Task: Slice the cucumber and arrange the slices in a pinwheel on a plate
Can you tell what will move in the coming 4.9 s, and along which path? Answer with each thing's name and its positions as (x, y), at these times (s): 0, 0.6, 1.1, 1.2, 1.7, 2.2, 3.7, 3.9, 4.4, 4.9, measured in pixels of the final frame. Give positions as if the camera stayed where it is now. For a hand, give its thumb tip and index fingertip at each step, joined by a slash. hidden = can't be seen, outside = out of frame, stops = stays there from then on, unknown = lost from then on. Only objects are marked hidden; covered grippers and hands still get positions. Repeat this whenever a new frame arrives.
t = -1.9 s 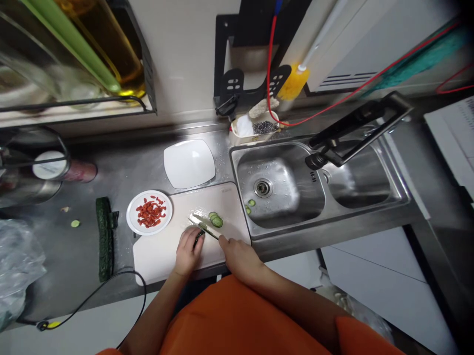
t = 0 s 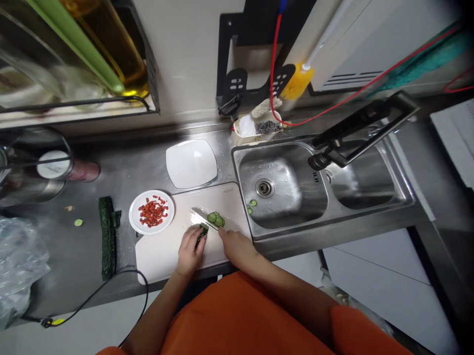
steel kitchen knife: (210, 223) (212, 232) (212, 231) (212, 231) (208, 226) (205, 224) (236, 239) (237, 246) (227, 247) (219, 234)
short cut cucumber piece: (201, 235) (200, 237) (199, 237) (199, 237) (200, 236) (201, 238) (145, 252) stops
round cucumber slice: hidden hidden hidden hidden hidden hidden hidden hidden (203, 216) (194, 227)
left hand: (203, 237)/(204, 229) (203, 237)/(203, 230) (203, 237)/(203, 231) (203, 237)/(203, 231) (203, 237)/(204, 230) (204, 238)/(204, 229) (219, 221)/(216, 213) (213, 216)/(209, 207) (199, 216)/(199, 215) (194, 232)/(190, 223)
right hand: (229, 238)/(220, 232) (234, 250)/(226, 246) (233, 249)/(226, 246) (233, 248)/(225, 246) (225, 240)/(218, 238) (221, 238)/(213, 233) (248, 246)/(243, 244) (253, 252)/(248, 251) (244, 256)/(239, 254) (238, 249)/(229, 240)

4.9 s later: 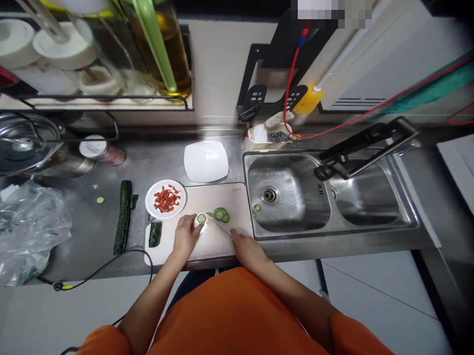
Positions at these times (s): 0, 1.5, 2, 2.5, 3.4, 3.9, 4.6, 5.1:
round cucumber slice: (201, 218) (201, 218) (203, 219) (185, 219) stops
left hand: (201, 222)/(198, 215) (200, 222)/(199, 215) (198, 219)/(199, 218) (181, 222)/(182, 219) (218, 215)/(217, 214) (202, 215)/(201, 215) (203, 222)/(202, 216) (202, 222)/(202, 216)
right hand: (240, 243)/(232, 235) (229, 246)/(222, 241) (245, 255)/(233, 244) (247, 252)/(236, 245) (246, 250)/(237, 245) (249, 253)/(238, 245) (231, 246)/(225, 237) (231, 246)/(224, 240)

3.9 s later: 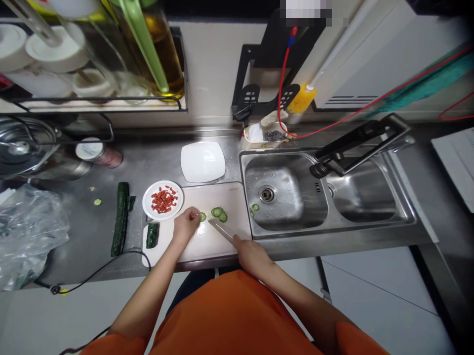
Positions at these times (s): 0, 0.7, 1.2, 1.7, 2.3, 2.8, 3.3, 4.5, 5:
steel kitchen knife: (226, 233) (217, 229) (215, 228) (219, 232) (221, 232) (222, 232) (223, 233) (223, 233) (228, 235)
round cucumber slice: (202, 216) (201, 217) (201, 218) (201, 218) (182, 220) stops
round cucumber slice: hidden hidden hidden hidden hidden hidden hidden (212, 210) (204, 217)
left hand: (199, 215)/(199, 215) (200, 221)/(199, 216) (200, 222)/(199, 216) (200, 221)/(199, 218) (177, 222)/(178, 222) (202, 215)/(203, 207) (216, 214)/(220, 209) (209, 209)/(209, 209) (200, 217)/(203, 213)
right hand: (246, 252)/(236, 244) (229, 245)/(222, 236) (228, 245)/(221, 239) (236, 253)/(227, 242) (240, 253)/(230, 243) (239, 252)/(230, 244) (239, 250)/(230, 243) (241, 252)/(230, 242) (247, 255)/(237, 245)

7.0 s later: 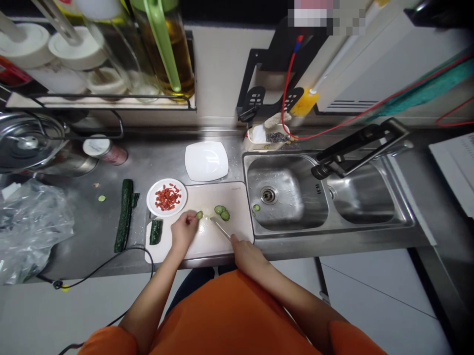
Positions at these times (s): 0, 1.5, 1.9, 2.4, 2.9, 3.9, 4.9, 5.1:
round cucumber slice: (199, 214) (183, 217) (183, 217) (183, 217) (183, 217) (183, 217) hidden hidden
round cucumber slice: hidden (216, 212) (207, 214) (207, 213) (207, 213) (206, 213) (183, 218) (183, 218)
left hand: (195, 218)/(194, 216) (214, 211)/(218, 210) (206, 211)/(212, 210) (206, 217)/(205, 211) (206, 217)/(205, 211) (202, 216)/(201, 215) (217, 214)/(216, 213) (225, 215)/(223, 214)
right hand: (243, 252)/(233, 242) (245, 251)/(236, 242) (249, 251)/(239, 243) (238, 244)/(229, 236) (235, 242)/(227, 235) (246, 251)/(236, 241) stops

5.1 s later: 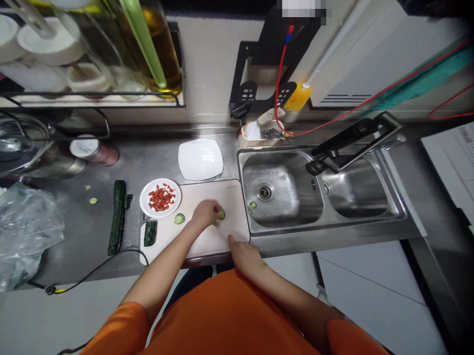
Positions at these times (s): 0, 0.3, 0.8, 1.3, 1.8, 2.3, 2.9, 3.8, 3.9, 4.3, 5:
steel kitchen knife: (224, 232) (224, 231) (225, 230) (224, 229) (217, 223) (216, 224) (222, 228) stops
round cucumber slice: hidden hidden (210, 209) (202, 213) (202, 213) (202, 213) (202, 213) (181, 217) stops
left hand: (221, 214)/(219, 213) (219, 214)/(218, 212) (209, 208)/(207, 207) (199, 216)/(200, 211) (199, 217)/(200, 211) (199, 217)/(200, 211) (200, 216)/(200, 215) (193, 214)/(192, 214) (207, 212)/(206, 210) (216, 212)/(217, 210) (216, 212)/(218, 209)
right hand: (239, 247)/(232, 243) (239, 247)/(232, 244) (241, 247)/(233, 241) (242, 249)/(232, 239) (231, 240)/(223, 234) (230, 241)/(222, 234) (238, 249)/(229, 240) stops

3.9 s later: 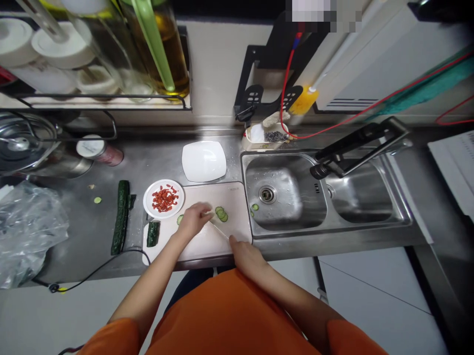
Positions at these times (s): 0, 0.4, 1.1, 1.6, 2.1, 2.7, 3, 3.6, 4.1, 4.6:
round cucumber slice: hidden hidden hidden (206, 209) (204, 214) (205, 214) (205, 215) (206, 216) (183, 219) (181, 219)
left hand: (209, 214)/(209, 212) (218, 214)/(219, 212) (219, 214)/(221, 211) (204, 211)/(205, 206) (202, 219)/(202, 213) (203, 219)/(202, 213) (203, 219)/(203, 214) (202, 218)/(202, 219) (178, 222)/(177, 221) (217, 213)/(220, 208)
right hand: (241, 250)/(232, 243) (240, 248)/(233, 244) (241, 248)/(233, 242) (244, 250)/(234, 242) (237, 246)/(229, 238) (232, 244)/(225, 237) (230, 244)/(223, 235) (244, 254)/(235, 245) (244, 250)/(234, 241) (242, 249)/(232, 242)

